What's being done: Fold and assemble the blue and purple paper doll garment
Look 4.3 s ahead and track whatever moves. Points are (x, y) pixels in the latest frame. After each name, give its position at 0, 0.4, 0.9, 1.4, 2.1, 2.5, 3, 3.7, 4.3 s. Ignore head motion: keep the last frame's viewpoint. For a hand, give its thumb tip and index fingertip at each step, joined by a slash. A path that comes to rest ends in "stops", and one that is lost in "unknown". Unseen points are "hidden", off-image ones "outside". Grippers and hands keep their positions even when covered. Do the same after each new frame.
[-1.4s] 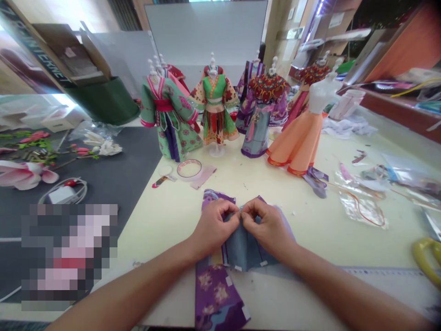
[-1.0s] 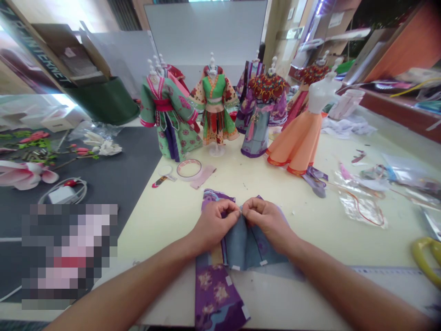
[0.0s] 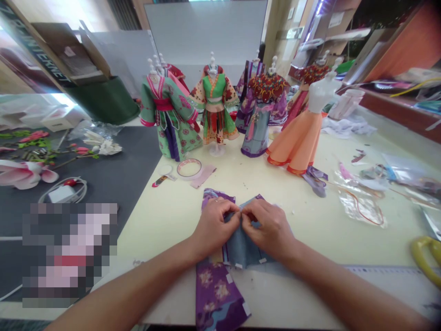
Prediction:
right hand: (248, 213)/(245, 220) (247, 214)/(247, 217) (246, 212)/(243, 216) (245, 214)/(244, 217) (246, 211)/(245, 214) (245, 210)/(244, 213) (248, 211)/(244, 212) stops

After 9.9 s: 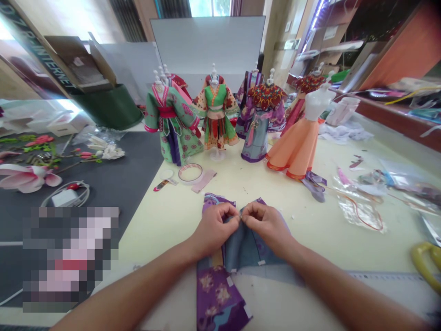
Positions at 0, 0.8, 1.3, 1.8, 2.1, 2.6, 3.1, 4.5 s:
right hand: (246, 219)/(245, 222) (246, 218)/(246, 220) (246, 214)/(246, 217) (249, 213)/(251, 217) (247, 217)/(248, 220) (250, 216)/(251, 219) (249, 218)/(250, 221) (258, 213)/(258, 216)

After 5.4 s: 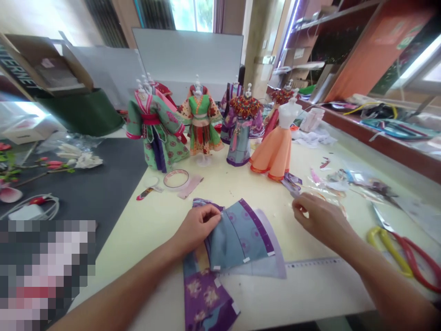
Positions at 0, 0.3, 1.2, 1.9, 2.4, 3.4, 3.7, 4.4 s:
left hand: (222, 216)/(221, 221) (221, 216)/(220, 220) (223, 218)/(221, 222) (223, 217)/(223, 220) (220, 227)/(222, 225) (218, 229)/(218, 222) (218, 229)/(220, 213) (180, 244)/(180, 250)
right hand: (296, 209)/(295, 213) (299, 220)/(291, 225) (249, 203)/(242, 193) (271, 207)/(272, 199) (269, 217)/(264, 210) (267, 215)/(261, 209) stops

